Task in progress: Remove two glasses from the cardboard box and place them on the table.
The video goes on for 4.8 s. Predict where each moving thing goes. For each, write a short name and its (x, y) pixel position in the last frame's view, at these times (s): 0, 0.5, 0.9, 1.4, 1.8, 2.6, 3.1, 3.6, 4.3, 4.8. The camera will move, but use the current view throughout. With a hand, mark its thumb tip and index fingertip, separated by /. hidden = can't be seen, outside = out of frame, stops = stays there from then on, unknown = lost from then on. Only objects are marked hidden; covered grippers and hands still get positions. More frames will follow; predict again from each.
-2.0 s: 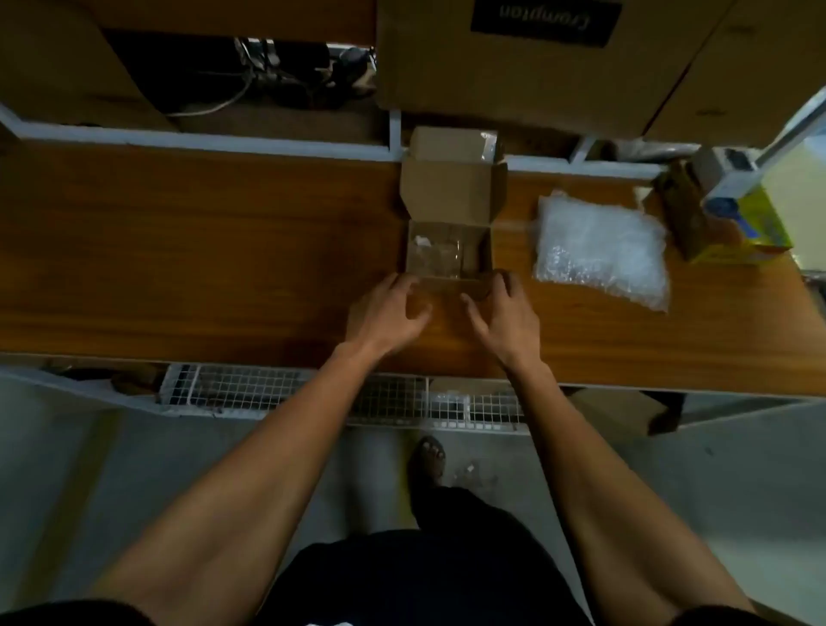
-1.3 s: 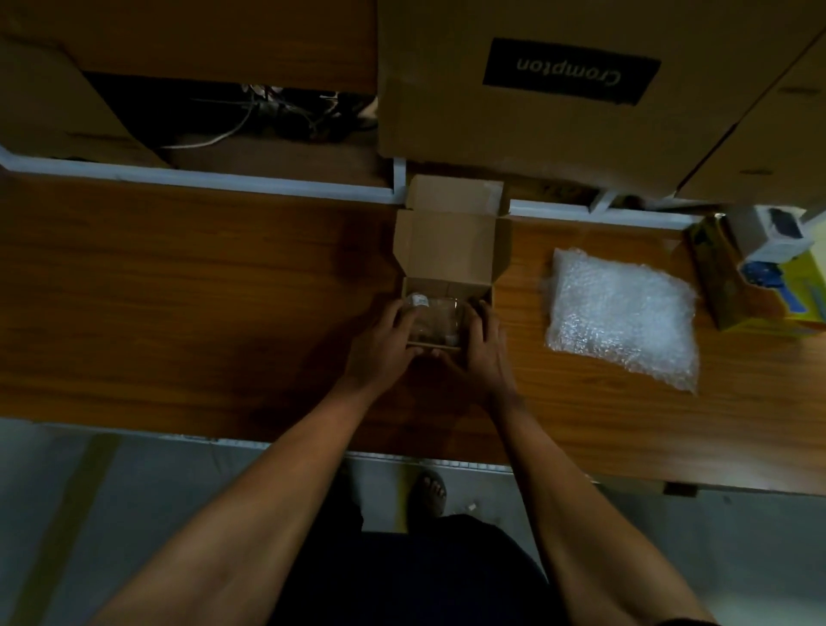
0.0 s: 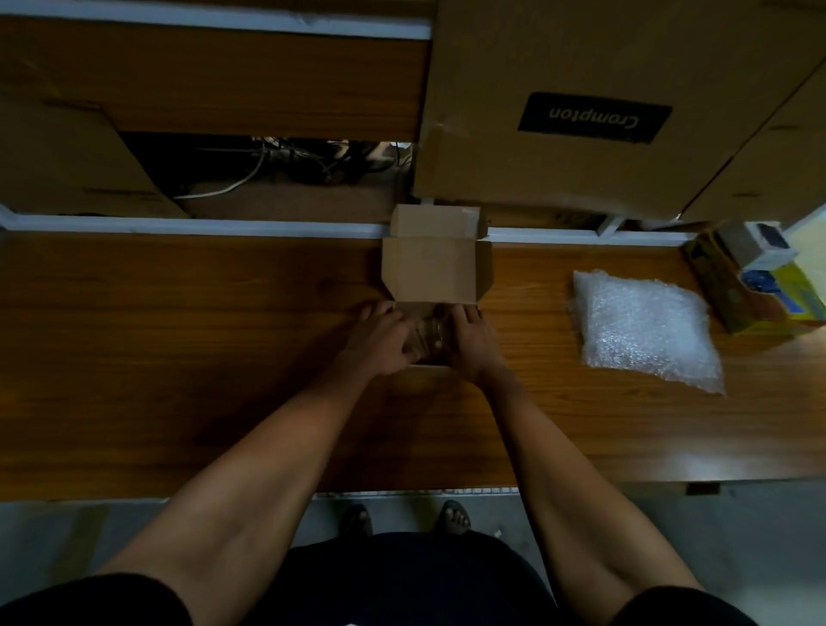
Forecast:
clear glass cup: (418, 336) (418, 334) hidden hidden hidden hidden hidden hidden (511, 289) (516, 292)
clear glass cup: (443, 334) (452, 334) hidden hidden hidden (539, 309) (549, 298) (543, 301) (546, 290) (553, 295)
left hand: (420, 352)/(414, 319) (408, 320)/(421, 311) (437, 348)/(434, 308) (415, 348)/(436, 308) (417, 352)/(435, 308) (519, 303)/(523, 264) (534, 304)/(550, 262) (526, 312)/(538, 262) (517, 320)/(524, 296) (449, 364)/(413, 313)
right hand: (440, 349)/(450, 311) (451, 347)/(453, 304) (448, 347)/(455, 305) (454, 352)/(450, 304) (452, 357)/(450, 304) (549, 315)/(564, 270) (563, 305)/(566, 261) (548, 313)/(557, 270) (557, 313)/(552, 304) (470, 353)/(483, 328)

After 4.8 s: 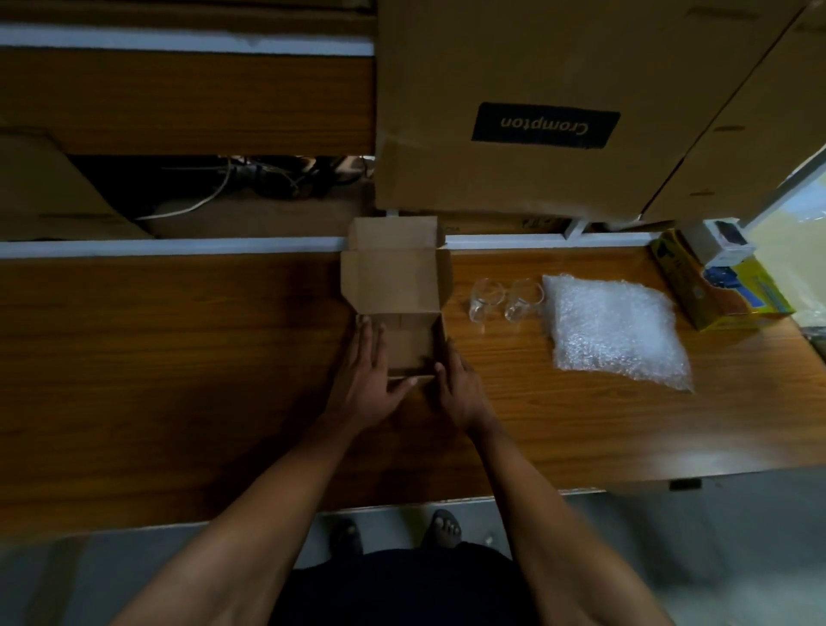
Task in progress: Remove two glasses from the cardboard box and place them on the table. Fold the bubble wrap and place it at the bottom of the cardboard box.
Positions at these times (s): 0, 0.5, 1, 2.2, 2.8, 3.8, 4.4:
small open cardboard box: (399, 311) (379, 314) stops
large bubble wrap sheet: (616, 328) (616, 328) (616, 328) (616, 328) (620, 329) (586, 331) (536, 294)
left hand: (415, 376)/(378, 326) (374, 384)/(353, 336) (466, 371)/(466, 345) (582, 326)/(565, 315) (592, 315)/(588, 313) (600, 273)/(613, 271) (519, 217)/(501, 230)
right hand: (437, 363)/(450, 337) (415, 364)/(433, 336) (512, 369)/(512, 352) (596, 348)/(609, 326) (599, 350)/(605, 322) (602, 306)/(646, 264) (587, 266)/(582, 263)

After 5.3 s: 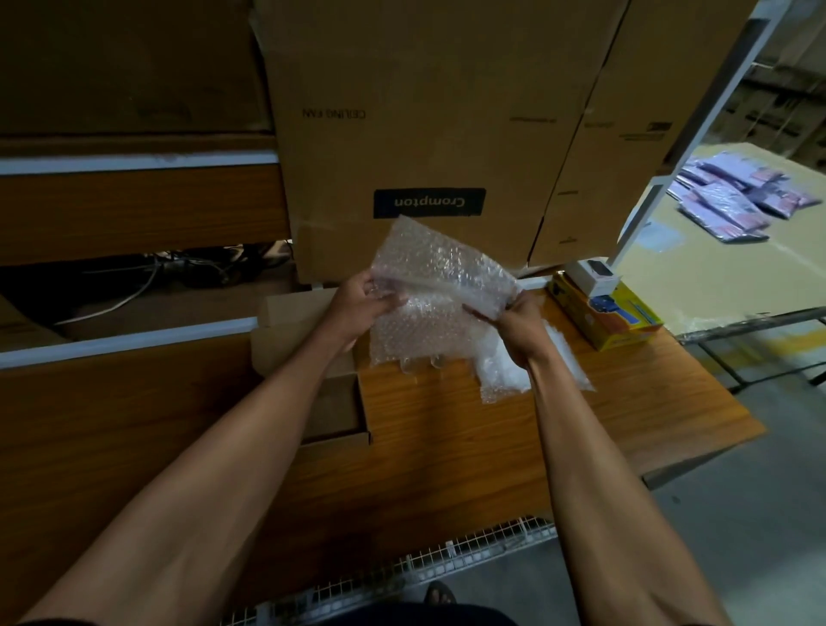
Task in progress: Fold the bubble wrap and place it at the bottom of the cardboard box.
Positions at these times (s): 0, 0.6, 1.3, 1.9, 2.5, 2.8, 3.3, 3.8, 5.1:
large bubble wrap sheet: (436, 294) (423, 327) (413, 323) (389, 309) (379, 316) (373, 325) (327, 383) (319, 409) (318, 405)
left hand: (406, 296)/(395, 278) (377, 292)/(392, 283) (351, 289)/(369, 287) (353, 290)/(334, 262) (336, 280)/(332, 291) (328, 286)/(322, 294) (279, 354)/(273, 363) (272, 384)/(260, 393) (314, 424)/(302, 396)
right hand: (471, 311)/(470, 293) (488, 310)/(472, 298) (477, 301)/(459, 297) (428, 293)/(434, 262) (426, 284)/(422, 288) (422, 291)/(421, 290) (375, 342)/(375, 345) (365, 381)/(371, 364) (318, 419)/(335, 388)

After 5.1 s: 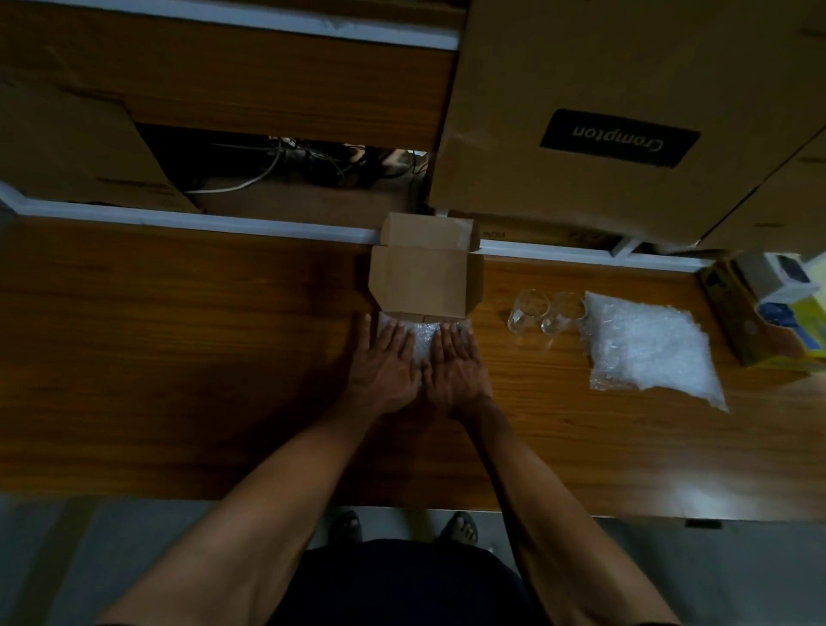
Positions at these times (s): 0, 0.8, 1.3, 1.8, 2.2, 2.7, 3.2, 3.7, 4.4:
left hand: (419, 362)/(408, 329) (422, 358)/(410, 337) (429, 369)/(410, 353) (425, 381)/(410, 356) (404, 390)/(405, 385) (397, 389)/(401, 381) (417, 399)/(410, 365) (434, 399)/(411, 335) (434, 401)/(418, 334)
right hand: (424, 359)/(442, 329) (430, 369)/(434, 356) unknown

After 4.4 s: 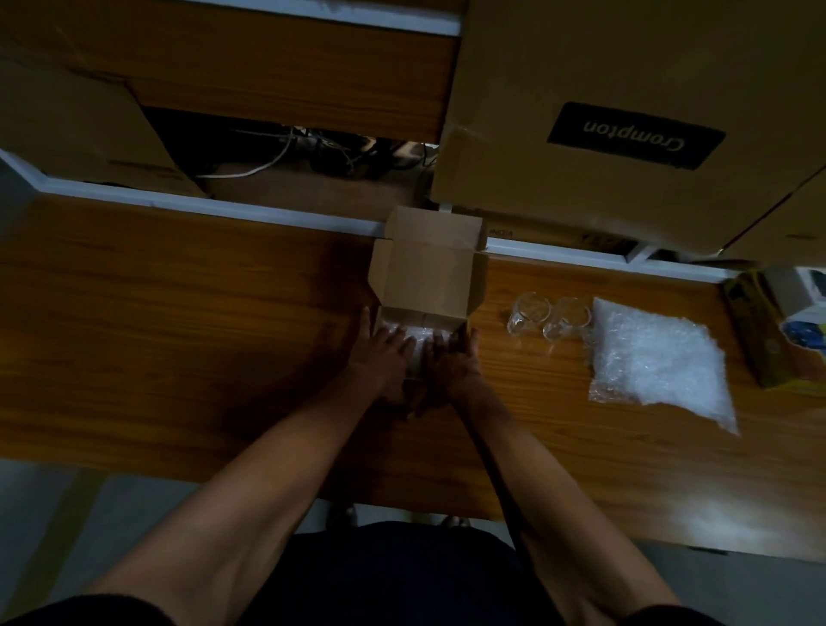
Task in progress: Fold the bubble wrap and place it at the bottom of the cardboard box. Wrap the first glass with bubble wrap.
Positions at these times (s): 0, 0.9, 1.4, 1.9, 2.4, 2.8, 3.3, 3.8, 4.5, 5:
large bubble wrap sheet: (419, 345) (419, 349) (418, 351) (419, 352) (435, 358) stops
left hand: (420, 402)/(411, 331) (382, 393)/(399, 376) (400, 397)/(409, 360) (406, 405)/(408, 345) (463, 361)/(474, 330) (579, 385)/(583, 370) (633, 353)/(611, 334) (641, 342)/(631, 339) (680, 314)/(685, 313) (660, 284)/(646, 295)
right hand: (410, 409)/(427, 336) (430, 401)/(434, 379) (419, 400)/(423, 354) (411, 401)/(432, 351) (489, 376)/(496, 355) (610, 393)/(617, 377) (644, 368)/(657, 358) (643, 368)/(667, 356) (680, 329)/(685, 324) (691, 328)/(685, 319)

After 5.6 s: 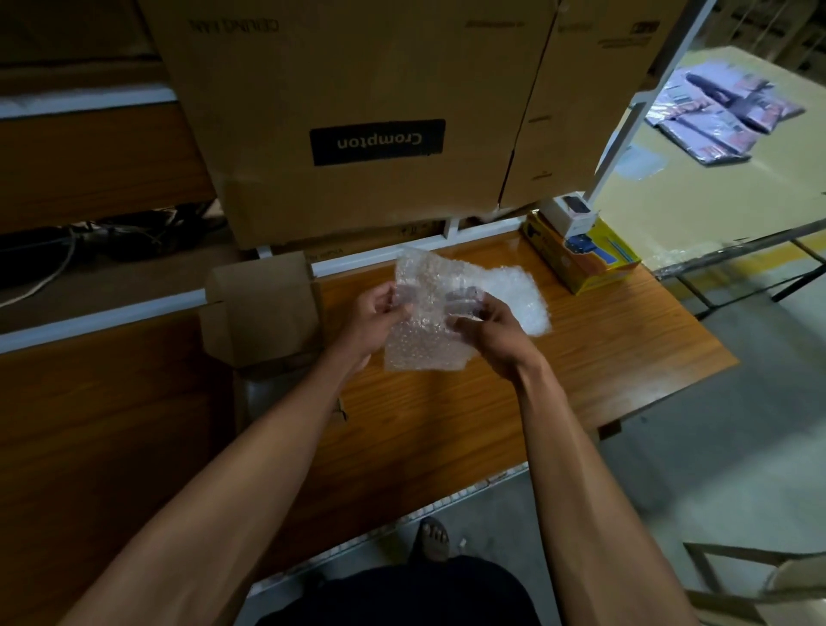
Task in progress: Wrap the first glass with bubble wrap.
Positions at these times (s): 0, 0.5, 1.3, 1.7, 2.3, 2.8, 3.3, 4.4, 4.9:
small bubble wrap sheet: (432, 311) (426, 336) (420, 329) (413, 326) (406, 339) (397, 332) (387, 322) (379, 296) (377, 292)
left hand: (410, 308)/(404, 290) (388, 322)/(405, 315) (404, 333)/(394, 309) (403, 326)/(382, 305) (371, 337)/(386, 327) (350, 330)/(375, 330) (383, 308)/(381, 297) (370, 282)/(369, 275) (369, 284)/(360, 266)
right hand: (449, 322)/(447, 300) (464, 318)/(444, 316) (438, 319)/(444, 284) (432, 328)/(430, 307) (446, 332)/(432, 324) (417, 322)/(418, 295) (398, 298)/(407, 269) (391, 269)/(385, 283) (384, 286)/(385, 279)

